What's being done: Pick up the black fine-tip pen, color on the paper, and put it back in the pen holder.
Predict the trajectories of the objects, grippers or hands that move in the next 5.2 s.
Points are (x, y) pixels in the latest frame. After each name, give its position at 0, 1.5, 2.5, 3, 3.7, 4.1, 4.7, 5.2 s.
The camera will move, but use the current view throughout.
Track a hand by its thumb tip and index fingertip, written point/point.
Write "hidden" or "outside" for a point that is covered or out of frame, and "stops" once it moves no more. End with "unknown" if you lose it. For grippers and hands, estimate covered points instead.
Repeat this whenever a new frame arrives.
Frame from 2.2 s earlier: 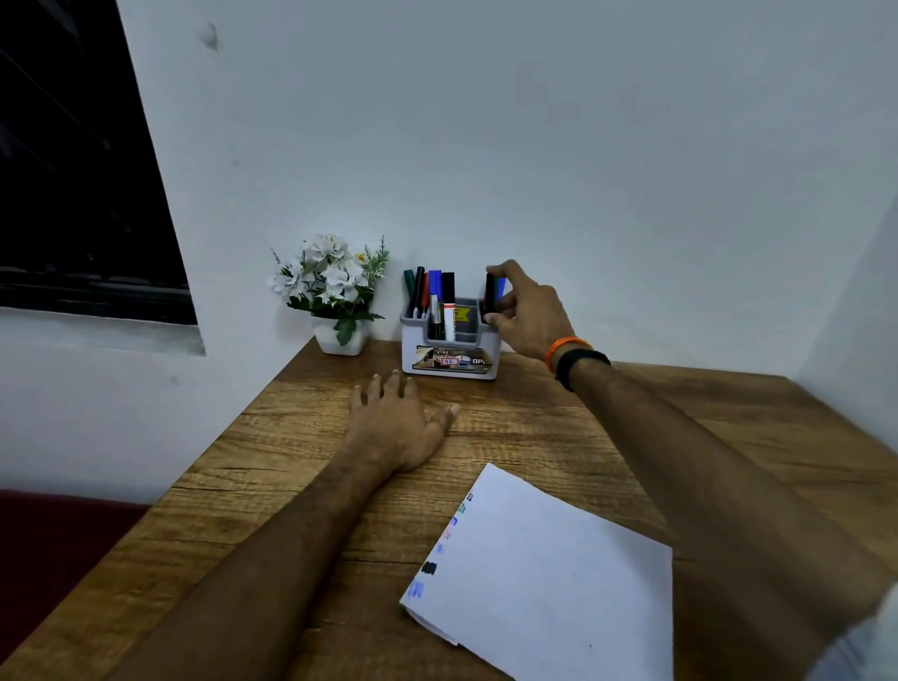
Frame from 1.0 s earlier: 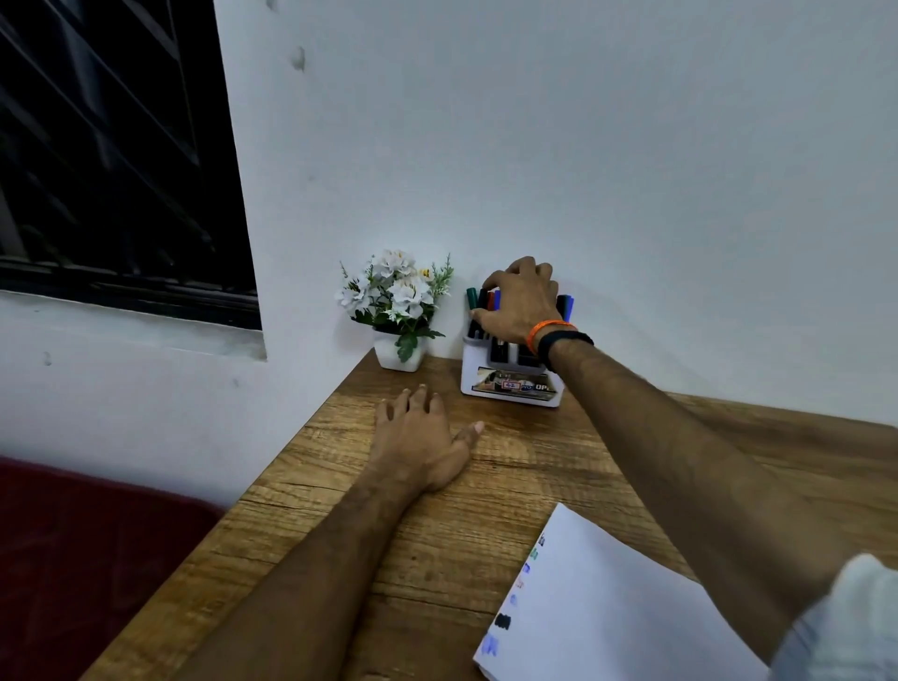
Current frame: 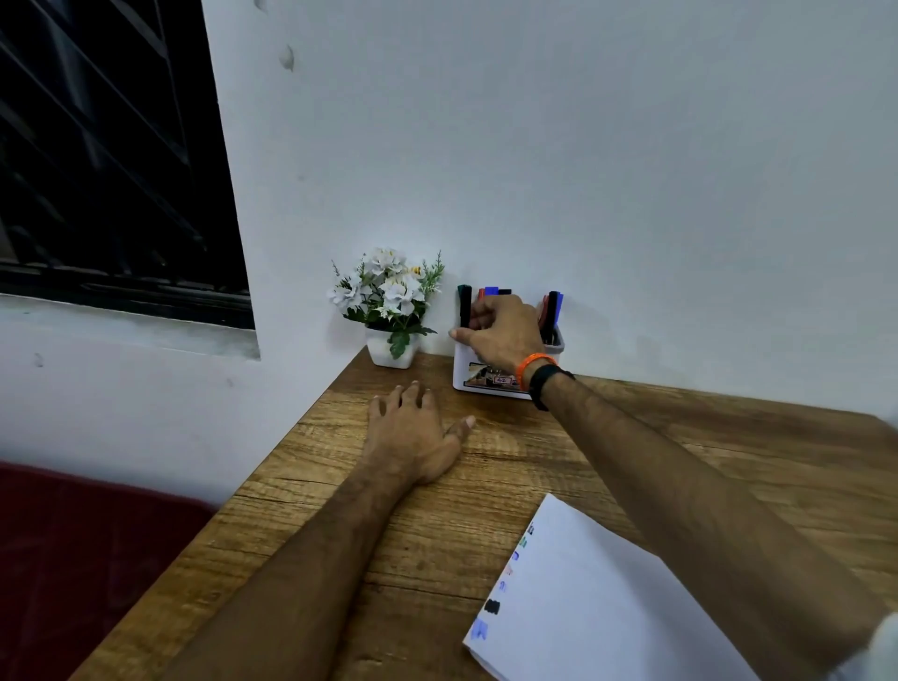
black fine-tip pen: (480, 312) (614, 443) (625, 459) (646, 458) (635, 473) (618, 471) (607, 463) (606, 463)
black pen cap: hidden (536, 442) (539, 464) (497, 458) (498, 474) stops
left hand: (469, 414)/(427, 386) (572, 451)/(572, 449) (600, 466)/(594, 478) (555, 510)/(545, 471) (534, 537)/(544, 490) stops
right hand: (449, 328)/(468, 314) (582, 425)/(584, 446) (569, 434)/(605, 467) (600, 449)/(565, 452) (572, 492)/(564, 499) (565, 502)/(560, 510) (554, 495)/(556, 514) (557, 498)/(557, 516)

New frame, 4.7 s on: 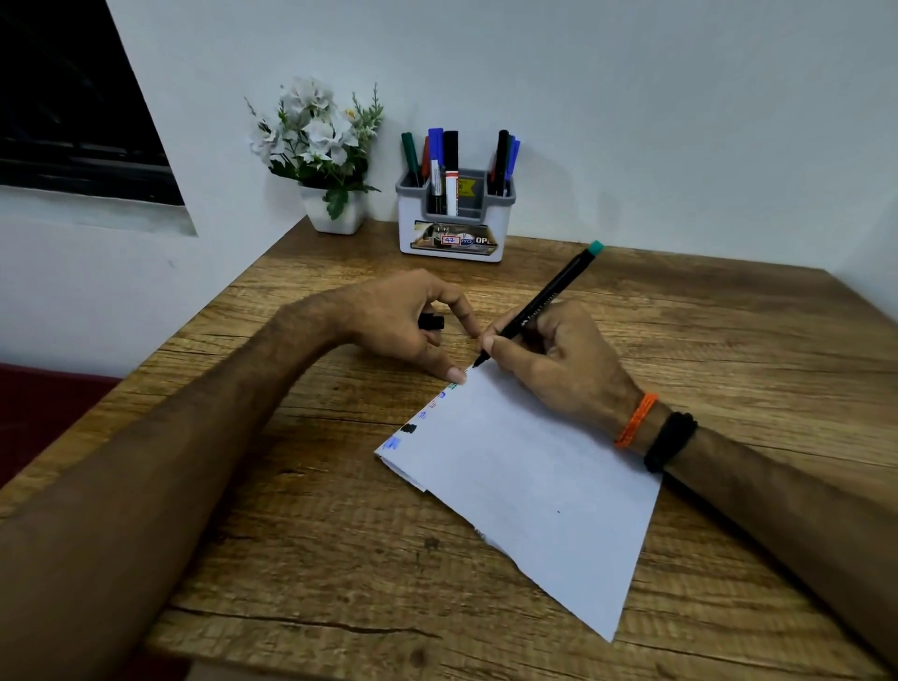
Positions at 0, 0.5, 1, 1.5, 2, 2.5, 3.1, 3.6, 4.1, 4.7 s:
black fine-tip pen: (540, 302) (539, 303) (540, 302) (541, 302) (540, 304) (537, 306) (552, 296) (581, 280) (582, 278) (539, 290)
black pen cap: (431, 322) (432, 322) (432, 322) (432, 323) (433, 323) (433, 323) (433, 324) (434, 304) (458, 286) (459, 285)
left hand: (469, 376)/(484, 335) (466, 376)/(481, 336) (467, 376)/(482, 337) (467, 375)/(482, 336) (468, 376)/(481, 337) (467, 375)/(482, 336) (465, 376)/(482, 337) (461, 331)/(472, 313) (469, 302)/(476, 289) (482, 297)/(484, 288)
right hand: (485, 336)/(487, 353) (488, 338)/(488, 355) (488, 334)/(489, 353) (488, 333)/(488, 348) (485, 334)/(486, 347) (484, 337)/(483, 352) (491, 322)/(493, 338) (543, 281)/(501, 301) (548, 270)/(549, 277) (542, 275)/(520, 280)

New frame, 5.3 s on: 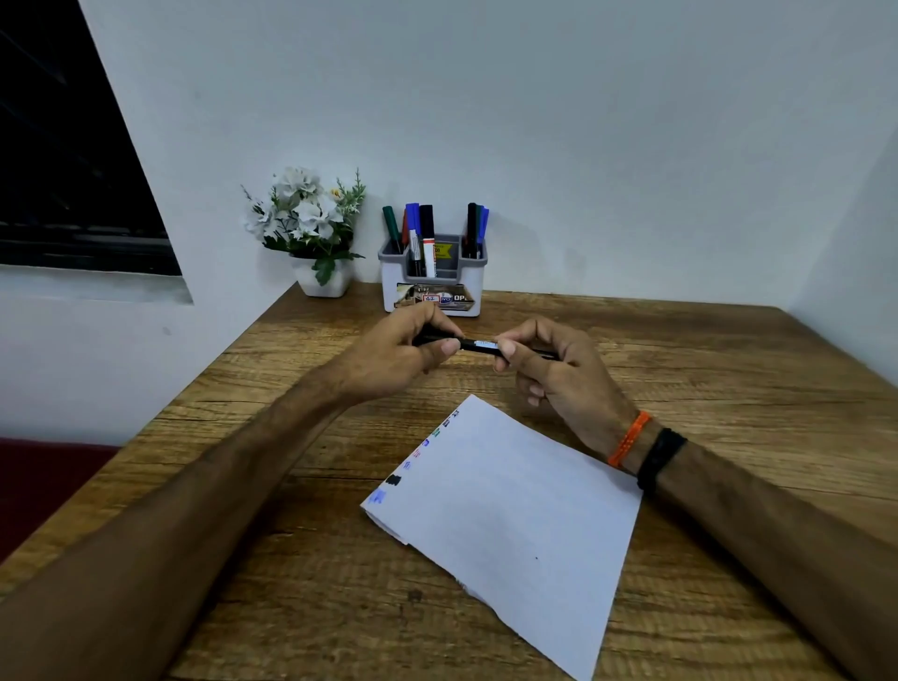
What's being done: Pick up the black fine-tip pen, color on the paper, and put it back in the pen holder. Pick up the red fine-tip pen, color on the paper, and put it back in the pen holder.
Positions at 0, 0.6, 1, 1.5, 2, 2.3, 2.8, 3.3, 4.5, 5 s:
black fine-tip pen: (498, 348) (488, 332) (482, 339) (495, 277) (485, 188) (474, 209) (471, 224) hidden hidden hidden
black pen cap: (439, 338) (436, 306) (495, 280) (511, 226) (497, 146) (480, 175) (473, 212) hidden hidden hidden
red pen cap: (406, 225) (406, 225) (406, 225) (406, 225) (406, 225) (406, 225) (406, 225) (406, 225) (395, 216) (390, 212)
left hand: (450, 344)/(457, 343) (454, 324)/(444, 289) (492, 308)/(458, 256) (439, 336)/(404, 316) (437, 337)/(405, 316) (437, 338)/(405, 314) (436, 337)/(403, 315) (402, 329)/(367, 312) stops
right hand: (500, 343)/(502, 350) (499, 336)/(498, 330) (480, 346)/(498, 226) (488, 275)/(510, 187) (475, 193)/(499, 115) (467, 214)/(480, 146) (466, 225)/(477, 181) (407, 208)/(406, 182) (387, 214)/(397, 204) (382, 230)/(389, 210)

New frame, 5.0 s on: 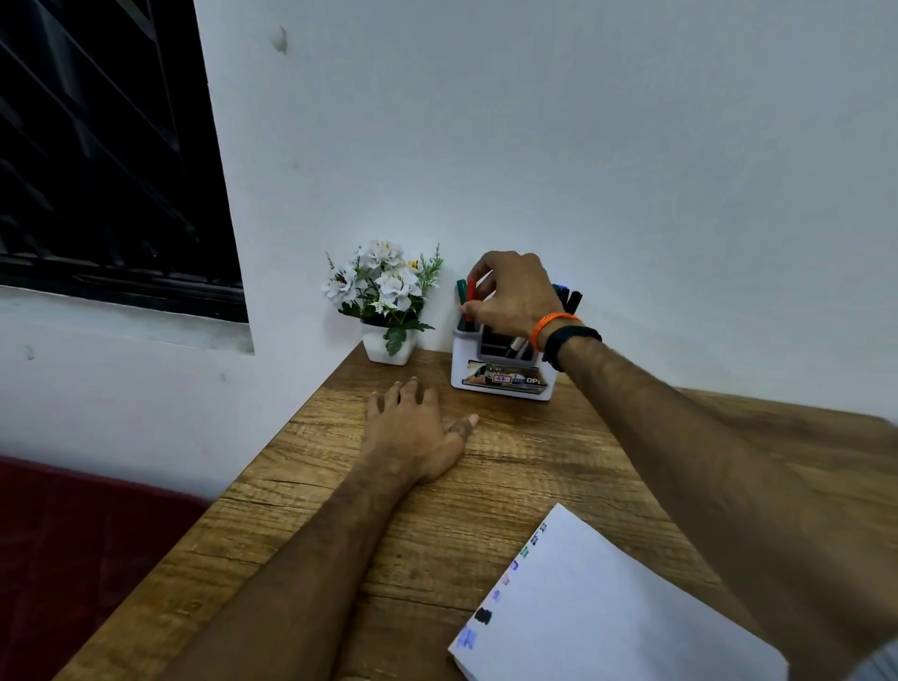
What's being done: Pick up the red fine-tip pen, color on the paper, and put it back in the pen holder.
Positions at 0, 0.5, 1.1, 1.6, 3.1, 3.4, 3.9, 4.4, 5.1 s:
red fine-tip pen: (469, 303) (515, 284) (559, 430) (600, 421) (646, 454) (667, 491) (646, 480) (629, 466) (630, 470)
red pen cap: (470, 291) (535, 241) (554, 372) hidden (517, 458) (512, 494) (510, 499) stops
left hand: (473, 412)/(432, 385) (493, 376)/(457, 361) (567, 406)/(537, 365) (557, 436)/(564, 417) (587, 503)/(569, 461) (579, 557)/(568, 496) (571, 560)/(568, 518) (570, 559)/(577, 516) (570, 558)/(579, 512)
right hand: (462, 308)/(470, 288) (527, 246)/(539, 238) (568, 410)/(575, 391) (596, 424)/(595, 415) (640, 437)/(607, 432) (632, 471)/(611, 487) (592, 510)/(578, 513) (583, 491)/(592, 532) (583, 490)/(589, 525)

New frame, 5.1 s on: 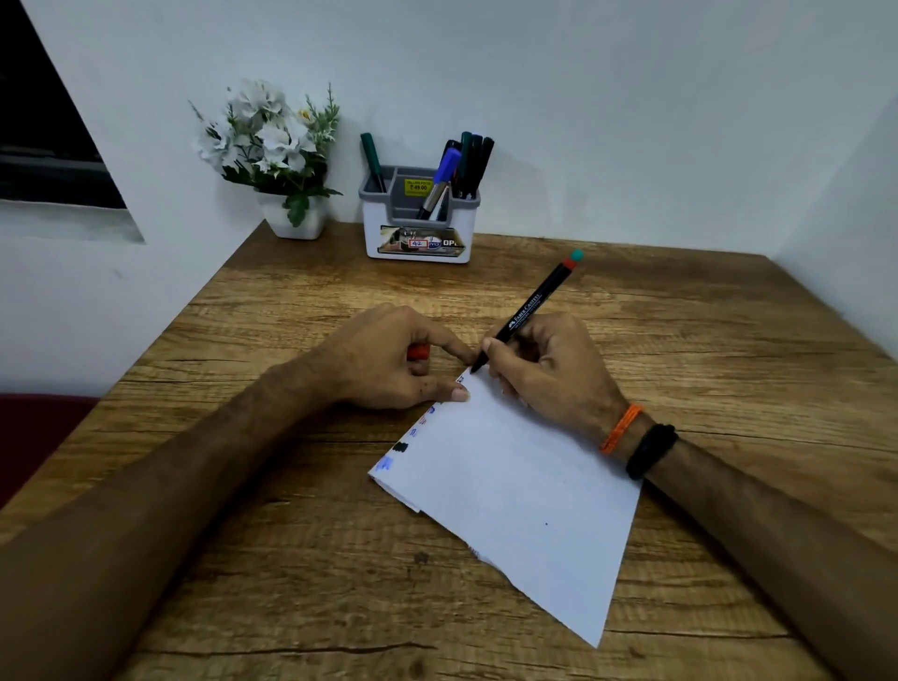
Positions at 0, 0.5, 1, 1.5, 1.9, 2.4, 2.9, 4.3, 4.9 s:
red fine-tip pen: (528, 310) (529, 311) (526, 312) (528, 311) (527, 312) (527, 312) (542, 302) (504, 314) (499, 315)
red pen cap: (418, 351) (419, 351) (419, 352) (420, 352) (420, 353) (421, 352) (420, 353) (435, 314) (440, 304)
left hand: (472, 391)/(484, 354) (476, 391)/(476, 324) (477, 389)/(477, 323) (476, 386)/(476, 322) (475, 386)/(475, 322) (476, 387)/(476, 324) (474, 390)/(476, 327) (460, 320)/(464, 307) (456, 310)/(462, 303)
right hand: (486, 334)/(489, 362) (487, 338)/(488, 360) (487, 340)/(483, 358) (486, 338)/(482, 356) (484, 339)/(483, 358) (481, 338)/(484, 360) (492, 325)/(487, 343) (514, 300)/(499, 304) (504, 313)/(507, 321)

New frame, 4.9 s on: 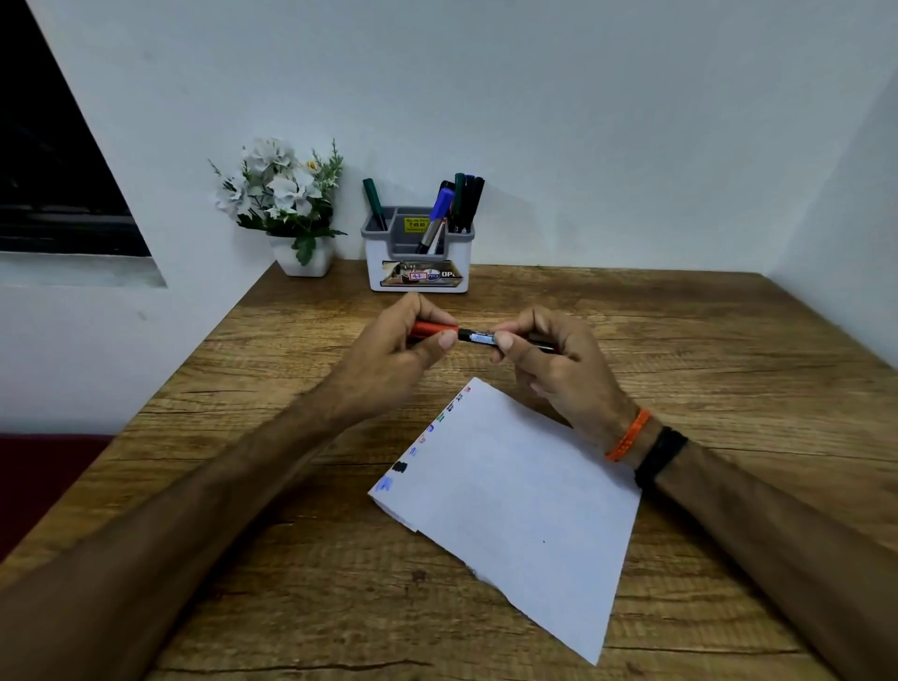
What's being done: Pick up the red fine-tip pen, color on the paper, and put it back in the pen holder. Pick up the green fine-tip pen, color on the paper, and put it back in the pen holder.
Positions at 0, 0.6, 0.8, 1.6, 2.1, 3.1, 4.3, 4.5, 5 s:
red fine-tip pen: (491, 338) (471, 320) (476, 321) (485, 193) (463, 176) (455, 191) stops
green fine-tip pen: (375, 204) (375, 204) (375, 204) (375, 204) (375, 204) (375, 204) (393, 224) (473, 303) (496, 340)
red pen cap: (435, 330) (439, 272) (460, 261) (495, 150) (468, 146) (455, 190) stops
left hand: (450, 334)/(455, 327) (452, 297)/(423, 258) (470, 295)/(436, 246) (421, 318)/(386, 291) (416, 320)/(388, 297) (378, 310)/(345, 294) (381, 292)/(355, 273) (431, 293)/(409, 228) (442, 327)/(449, 306)
right hand: (496, 336)/(499, 343) (474, 341)/(482, 300) (476, 342)/(487, 214) (473, 202)/(509, 116) (459, 180)/(475, 126) (379, 197)/(380, 180) (388, 171)/(401, 162) (447, 253)/(445, 253) (488, 355)/(488, 342)

